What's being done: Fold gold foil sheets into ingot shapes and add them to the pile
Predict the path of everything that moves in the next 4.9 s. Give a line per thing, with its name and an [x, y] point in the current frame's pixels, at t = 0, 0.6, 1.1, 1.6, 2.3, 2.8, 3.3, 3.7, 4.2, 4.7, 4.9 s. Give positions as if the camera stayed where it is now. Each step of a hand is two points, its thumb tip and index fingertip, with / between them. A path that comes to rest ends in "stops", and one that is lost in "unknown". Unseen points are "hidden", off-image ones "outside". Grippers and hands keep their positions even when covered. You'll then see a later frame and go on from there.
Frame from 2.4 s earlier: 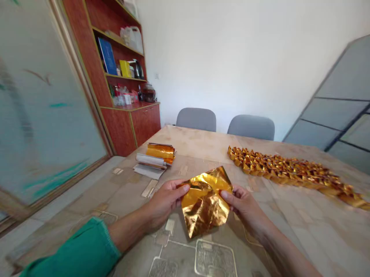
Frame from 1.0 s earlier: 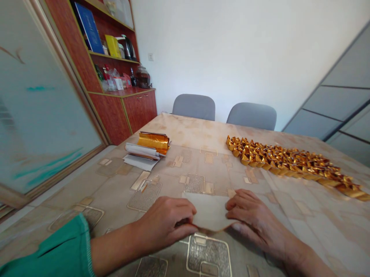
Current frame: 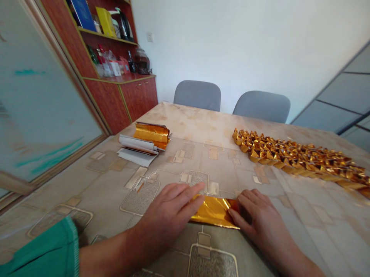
gold foil sheet: [213, 211] [212, 211] [212, 210] [213, 212] [214, 207] [212, 205] [210, 204] [209, 203] [213, 203] [220, 224] [207, 241]
left hand: [194, 212]/[205, 202] outside/[223, 230] outside/[225, 229] [195, 225]/[196, 227] [187, 215]/[191, 216] [192, 207]/[188, 207] [190, 203]/[185, 203] [198, 219]/[196, 216] [203, 214]/[198, 213] [201, 208]/[197, 213] [204, 215]/[202, 209]
right hand: [231, 209]/[237, 214] [234, 205]/[236, 213] [238, 240]/[222, 226] [229, 227]/[231, 237] [209, 220]/[206, 229] [205, 210]/[209, 223] [206, 207]/[211, 218] [206, 208]/[209, 213] [215, 199]/[216, 181] [224, 208]/[222, 207] [216, 219]/[207, 229]

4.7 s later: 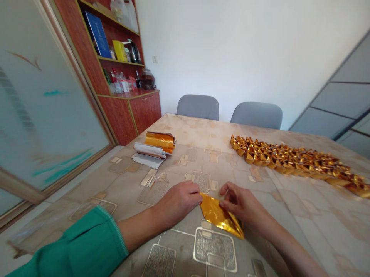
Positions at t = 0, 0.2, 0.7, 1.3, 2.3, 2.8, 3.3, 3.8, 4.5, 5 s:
gold foil sheet: [220, 215] [209, 227] [201, 223] [208, 200] [207, 203] [212, 201] [209, 209] [211, 205] [215, 205] [214, 222]
left hand: [204, 200]/[200, 206] [206, 206]/[204, 202] [204, 200]/[203, 199] [205, 224]/[196, 215] [204, 213]/[203, 213] [206, 207]/[205, 205] [206, 206]/[218, 198] [203, 204]/[211, 198] [206, 204]/[211, 205] unknown
right hand: [223, 203]/[221, 201] [216, 208]/[208, 216] [217, 221]/[202, 227] [211, 212]/[209, 215] [212, 205]/[210, 202] [220, 193]/[216, 189] [212, 199]/[218, 201] [224, 186]/[221, 185] [220, 207]/[216, 208] [223, 231]/[224, 236]

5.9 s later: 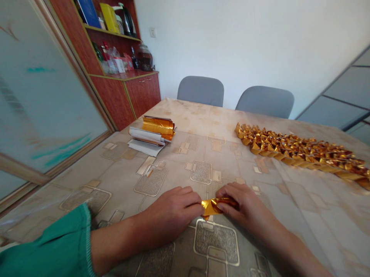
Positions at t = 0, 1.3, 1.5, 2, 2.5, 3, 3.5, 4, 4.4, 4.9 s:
gold foil sheet: [212, 207] [213, 206] [213, 208] [213, 208] [218, 206] [219, 204] [216, 207] [207, 215] [212, 204] [219, 200]
left hand: [200, 214]/[204, 215] [204, 223]/[217, 218] [204, 223]/[214, 222] [213, 211]/[213, 206] [211, 215]/[216, 208] [209, 223]/[222, 215] [203, 225]/[213, 221] [205, 215]/[203, 213] [209, 204]/[205, 214] [210, 194]/[214, 198]
right hand: [218, 203]/[220, 207] [216, 208]/[215, 204] [219, 202]/[216, 204] [217, 201]/[217, 204] [228, 208]/[224, 201] [219, 239]/[212, 219] [225, 249]/[213, 223] [211, 207]/[210, 208] [211, 206]/[214, 209] [227, 198]/[233, 201]

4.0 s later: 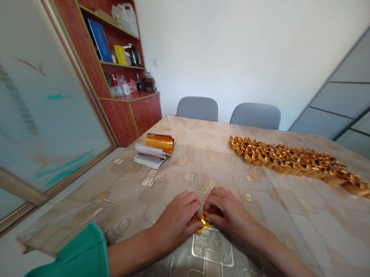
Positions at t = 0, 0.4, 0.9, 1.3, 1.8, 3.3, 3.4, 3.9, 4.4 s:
gold foil sheet: [203, 222] [207, 210] [213, 205] [214, 184] [204, 187] [204, 193] [204, 193] [203, 189] [205, 190]
left hand: [202, 222]/[200, 219] [204, 211]/[202, 220] [205, 200]/[208, 205] [197, 185]/[200, 188] [208, 186]/[210, 186] [206, 195]/[207, 177] [206, 194]/[207, 176] [209, 197]/[208, 178] [208, 193]/[212, 193]
right hand: [207, 215]/[206, 215] [207, 212]/[209, 215] [219, 202]/[225, 206] [226, 188]/[229, 195] [211, 202]/[206, 199] [214, 206]/[209, 195] [214, 206]/[209, 197] [212, 199]/[214, 205] [212, 196]/[217, 203]

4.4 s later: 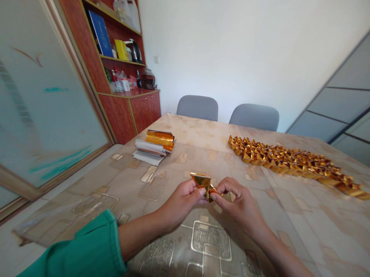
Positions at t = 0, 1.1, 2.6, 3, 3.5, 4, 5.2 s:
gold foil sheet: [206, 187] [201, 181] [206, 184] [204, 183] [205, 183] [210, 182] [208, 196]
left hand: [210, 189]/[213, 190] [208, 184]/[211, 178] [209, 185]/[214, 177] [208, 185]/[211, 178] [209, 186]/[201, 176] [207, 185]/[207, 187] [208, 186]/[202, 189]
right hand: [213, 193]/[218, 200] [215, 188]/[219, 184] [220, 183]/[215, 196] [211, 190]/[214, 201] [211, 190]/[214, 200] [212, 190]/[218, 201] [222, 184]/[216, 173]

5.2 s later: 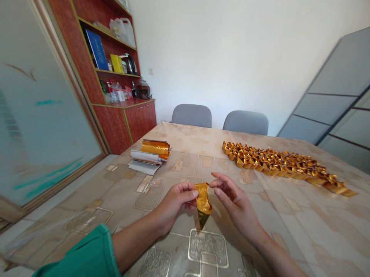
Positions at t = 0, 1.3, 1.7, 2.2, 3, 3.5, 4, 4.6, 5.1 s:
gold foil sheet: [203, 202] [204, 192] [206, 193] [207, 195] [205, 193] stops
left hand: [202, 193]/[197, 196] [206, 198]/[203, 199] [205, 200]/[203, 199] [207, 201]/[202, 201] [208, 198]/[201, 198] stops
right hand: [216, 190]/[210, 180] [207, 194]/[213, 204] [210, 193]/[214, 205] [209, 195]/[211, 206] [207, 197]/[210, 202] [207, 198]/[214, 197] [210, 193]/[212, 204] [205, 199]/[205, 203] [209, 195]/[212, 206]

